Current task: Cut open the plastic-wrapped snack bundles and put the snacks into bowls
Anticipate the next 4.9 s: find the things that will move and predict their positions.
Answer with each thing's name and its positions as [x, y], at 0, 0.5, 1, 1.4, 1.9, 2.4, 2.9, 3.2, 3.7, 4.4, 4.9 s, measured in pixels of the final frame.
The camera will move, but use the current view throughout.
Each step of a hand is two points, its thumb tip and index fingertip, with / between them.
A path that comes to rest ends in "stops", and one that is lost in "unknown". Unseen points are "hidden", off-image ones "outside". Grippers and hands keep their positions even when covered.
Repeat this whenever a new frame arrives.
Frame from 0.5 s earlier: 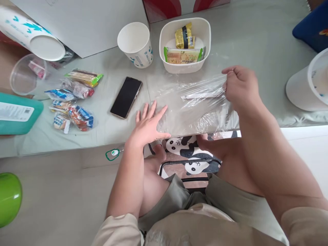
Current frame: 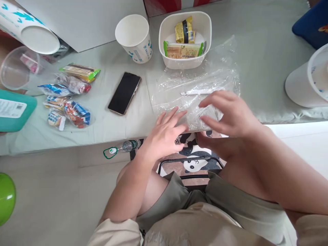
clear plastic wrap: [196, 92] [191, 100] [196, 98] [208, 97] [217, 93] [222, 108] [212, 97] [217, 90] [184, 104] [178, 111] [178, 109]
white utility knife: [201, 92] [201, 92] [201, 92] [201, 92] [201, 92] [208, 89] [210, 88] [210, 88] [204, 91] stops
left hand: [180, 142]/[185, 134] [158, 137]/[165, 135] [166, 138]/[171, 133] [174, 133]/[187, 129] [194, 131]/[197, 134] [185, 123]/[208, 106] [177, 108]/[172, 111] [180, 91]/[168, 96] [152, 99]/[150, 104] [154, 123]/[145, 101] [141, 116]/[143, 109]
right hand: [203, 114]/[200, 109] [210, 127]/[208, 130] [227, 121]/[228, 124] [237, 118]/[237, 120] [242, 121]/[236, 106] [232, 138]/[228, 141] [246, 89]/[238, 97] [261, 82]/[236, 77] [211, 98]/[213, 83] [209, 108]/[204, 93] [212, 108]/[207, 96]

